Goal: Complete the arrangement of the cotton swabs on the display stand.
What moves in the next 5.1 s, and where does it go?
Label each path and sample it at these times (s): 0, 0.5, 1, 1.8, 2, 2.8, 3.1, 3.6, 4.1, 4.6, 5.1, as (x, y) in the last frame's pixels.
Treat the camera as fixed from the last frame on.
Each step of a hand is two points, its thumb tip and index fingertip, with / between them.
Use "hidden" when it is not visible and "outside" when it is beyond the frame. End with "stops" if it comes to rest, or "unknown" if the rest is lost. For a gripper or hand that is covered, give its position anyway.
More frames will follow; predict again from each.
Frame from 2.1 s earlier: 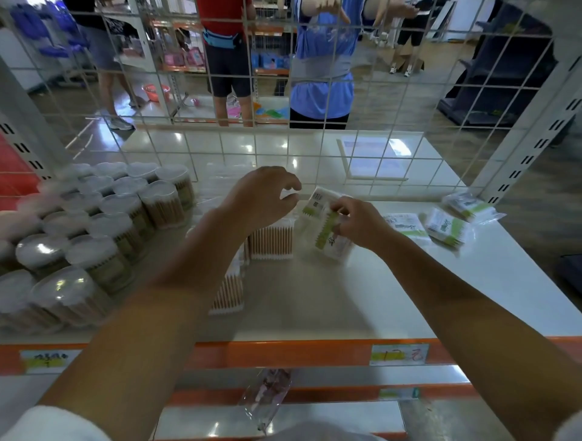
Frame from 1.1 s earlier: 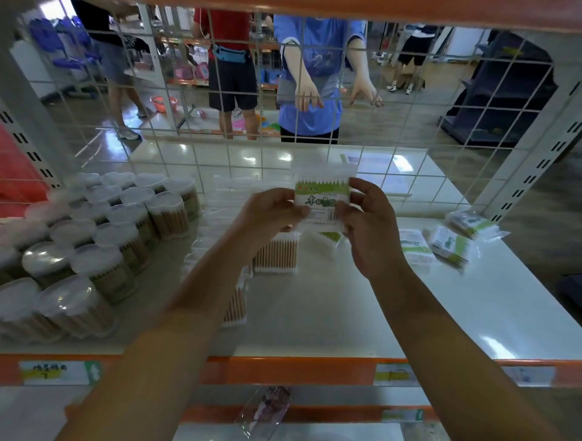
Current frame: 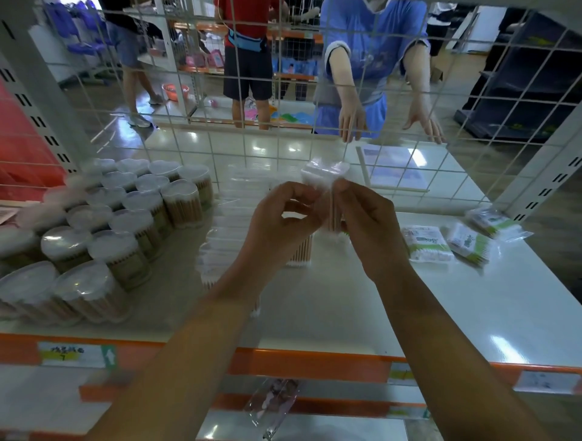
green-labelled cotton swab packet: (326, 198) (329, 209) (324, 214) (298, 249) (296, 252) (293, 255) (296, 258) stops
green-labelled cotton swab packet: (344, 211) (344, 211) (344, 211) (344, 211) (344, 211) (344, 211) (344, 211) (339, 210) (341, 210) (364, 190) (361, 168)
left hand: (326, 211)/(321, 199) (311, 212)/(318, 202) (286, 214)/(297, 210) (268, 242)/(273, 232) (269, 242)/(270, 233) (275, 236)/(275, 229) (300, 200)/(304, 186) (307, 195)/(310, 185) (306, 195)/(310, 180) (314, 179)/(315, 164) (316, 196)/(320, 190)
right hand: (337, 180)/(318, 193) (322, 201)/(323, 188) (332, 205)/(328, 202) (300, 248)/(307, 234) (298, 249)/(316, 234) (306, 240)/(306, 225) (346, 186)/(340, 174) (333, 202)/(338, 193) (336, 201)/(338, 189) (363, 175)/(370, 168) (356, 178)/(364, 163)

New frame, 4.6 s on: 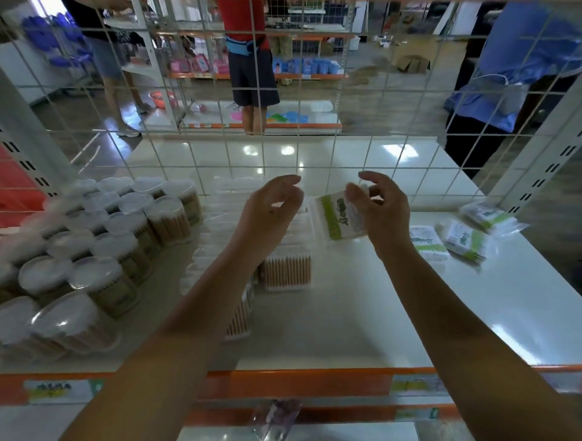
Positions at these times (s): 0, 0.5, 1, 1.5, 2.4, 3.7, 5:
green-labelled cotton swab packet: (343, 216) (322, 214) (292, 238) (298, 236) (306, 234) (284, 274) (284, 280)
left hand: (300, 189)/(301, 174) (302, 210)/(306, 202) (276, 210)/(277, 192) (279, 222)/(292, 206) (287, 230)/(299, 206) (242, 255)/(245, 248) (247, 245)/(252, 240)
right hand: (350, 182)/(358, 172) (342, 188)/(349, 172) (312, 229)/(307, 203) (319, 230)/(321, 207) (295, 238)/(292, 219) (292, 278)/(303, 252) (299, 266)/(314, 236)

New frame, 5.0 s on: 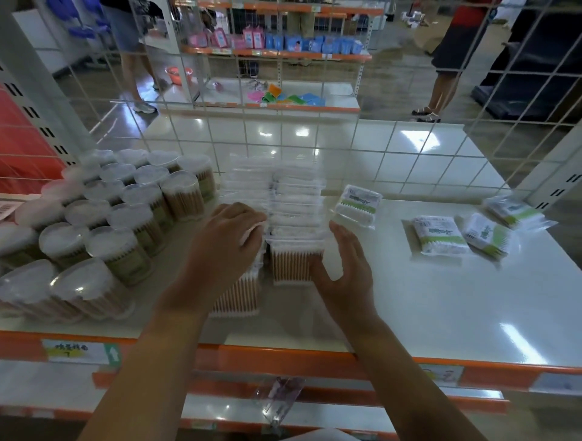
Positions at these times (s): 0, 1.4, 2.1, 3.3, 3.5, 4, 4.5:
green-labelled cotton swab packet: (439, 235) (432, 234) (441, 245) (465, 225) (453, 232) (437, 255) (453, 227)
left hand: (261, 223)/(266, 219) (425, 241)/(430, 236) (422, 264)/(419, 262) (442, 249)/(445, 243) (440, 226)/(423, 217) (451, 234)/(409, 214) (438, 246)/(439, 231)
right hand: (312, 249)/(329, 219) (439, 225)/(440, 205) (441, 240)/(437, 210) (465, 225)/(477, 203) (494, 211)/(474, 208) (433, 248)/(440, 229) (464, 225)/(470, 205)

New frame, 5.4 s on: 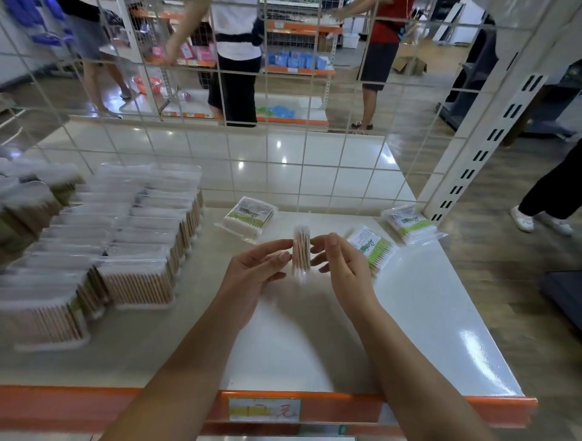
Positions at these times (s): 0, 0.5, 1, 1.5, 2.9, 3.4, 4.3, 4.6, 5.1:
green-labelled cotton swab packet: (301, 252) (311, 258) (269, 259) (151, 284) (128, 301) stops
left hand: (291, 256)/(295, 240) (298, 264)/(298, 247) (186, 240)/(198, 225) (38, 251)/(63, 242) (58, 286)/(85, 258) (222, 323)/(241, 292) (323, 294)/(329, 291) (325, 305)/(334, 304) (319, 304)/(330, 305)
right hand: (326, 232)/(308, 245) (297, 253)/(312, 238) (264, 262)/(271, 240) (124, 290)/(150, 263) (121, 289)/(143, 251) (270, 280)/(271, 256) (347, 257)/(366, 229) (358, 260)/(370, 227) (374, 261)/(377, 224)

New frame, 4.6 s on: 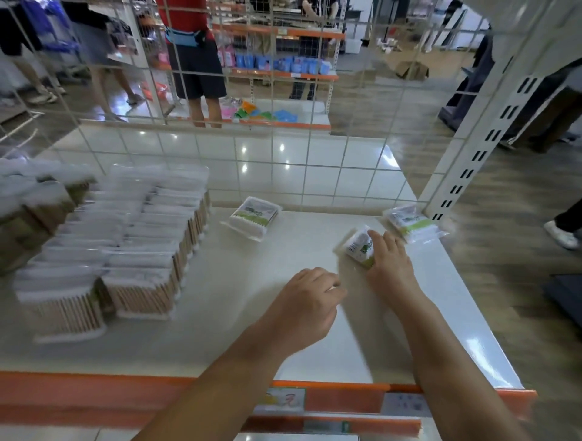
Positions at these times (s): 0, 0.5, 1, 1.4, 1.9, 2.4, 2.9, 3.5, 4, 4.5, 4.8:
green-labelled cotton swab packet: (363, 246) (366, 247) (367, 246) (369, 245) (334, 255) (326, 255) (322, 274) (330, 253) (330, 256) (326, 275) (229, 298)
left hand: (327, 299)/(336, 298) (322, 298)/(332, 300) (314, 294)/(325, 294) (315, 279)/(325, 274) (326, 270)/(327, 261) (318, 260)/(314, 251) (332, 255)/(322, 227) (318, 258)/(320, 247) (330, 278)/(325, 258) (282, 277)/(292, 256) (114, 272)/(130, 250)
right hand: (360, 257)/(372, 226) (376, 259)/(379, 222) (374, 264)/(382, 220) (379, 253)/(382, 230) (333, 262)/(348, 256) (341, 266)/(356, 245) (330, 275)/(329, 266) (339, 261)/(355, 249) (344, 258)/(338, 250) (323, 273)/(340, 252) (232, 301)/(243, 271)

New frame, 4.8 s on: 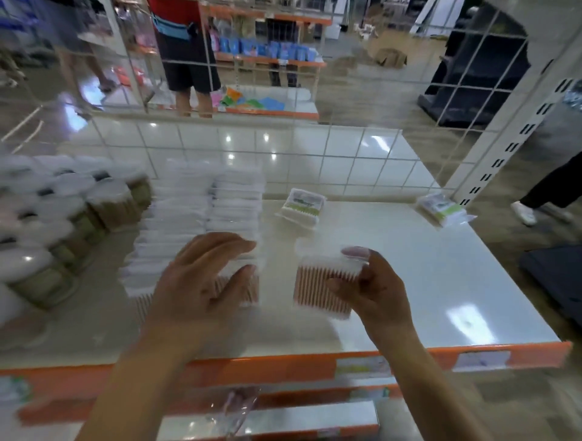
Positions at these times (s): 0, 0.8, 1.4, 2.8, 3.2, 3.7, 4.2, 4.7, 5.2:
green-labelled cotton swab packet: (326, 283) (220, 301) (225, 298) (234, 300) stops
green-labelled cotton swab packet: (444, 209) (444, 209) (444, 209) (444, 209) (443, 208) (434, 208) (436, 214) (442, 212) (432, 217)
left hand: (250, 263)/(256, 243) (157, 298)/(182, 270) (157, 301)/(184, 277) (417, 283)/(413, 263) (449, 251)/(441, 240) (425, 254)/(421, 249) (408, 251)/(415, 240) (402, 254)/(411, 238) (402, 253)/(410, 238)
right hand: (327, 285)/(341, 258) (233, 292)/(240, 263) (241, 292)/(232, 271) (462, 253)/(453, 236) (471, 211)/(465, 203) (447, 218)/(462, 208) (444, 224)/(457, 213) (452, 224)/(461, 204) (456, 217)/(461, 211)

